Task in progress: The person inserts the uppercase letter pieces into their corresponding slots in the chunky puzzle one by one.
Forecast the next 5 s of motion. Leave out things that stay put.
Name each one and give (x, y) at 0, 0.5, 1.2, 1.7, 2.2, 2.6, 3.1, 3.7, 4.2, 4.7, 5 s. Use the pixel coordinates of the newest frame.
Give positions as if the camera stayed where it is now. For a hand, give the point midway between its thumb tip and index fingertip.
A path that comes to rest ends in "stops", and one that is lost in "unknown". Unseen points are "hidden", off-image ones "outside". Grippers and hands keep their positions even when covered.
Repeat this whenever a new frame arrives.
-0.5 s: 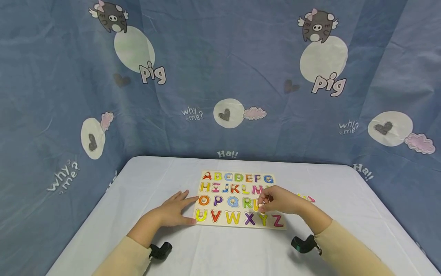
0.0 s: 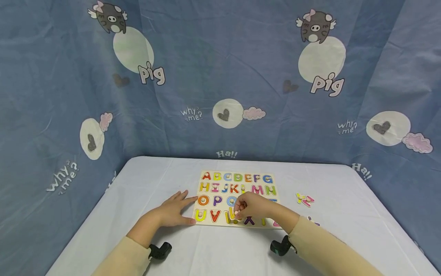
purple letter X piece: (313, 222) (313, 222) (313, 222) (313, 222) (312, 223) (312, 224) (303, 214) (261, 211) (249, 217) stops
right hand: (230, 215) (225, 217) (253, 207) (291, 213) (304, 221) (304, 223) (295, 215) (254, 211) (242, 216) (241, 217) (245, 212)

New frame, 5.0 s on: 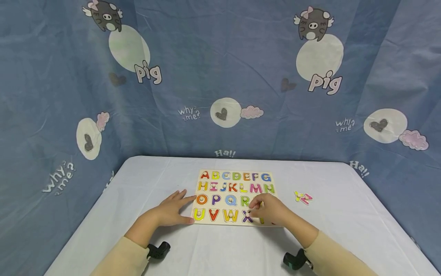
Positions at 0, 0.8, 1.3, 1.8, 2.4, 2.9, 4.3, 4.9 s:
yellow letter Y piece: (298, 196) (298, 196) (298, 196) (298, 195) (290, 191) (268, 207) (261, 217) (261, 217)
right hand: (243, 211) (285, 188) (290, 193) (290, 196) (282, 193) (261, 206) (273, 196) (296, 195)

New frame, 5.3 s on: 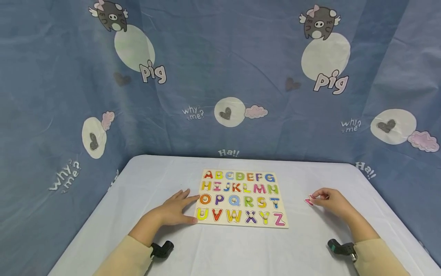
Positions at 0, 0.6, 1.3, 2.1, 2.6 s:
pink letter Z piece: (311, 200) (310, 200) (305, 199) (280, 217) hidden
right hand: (304, 199) (303, 200) (296, 200) (272, 217) unknown

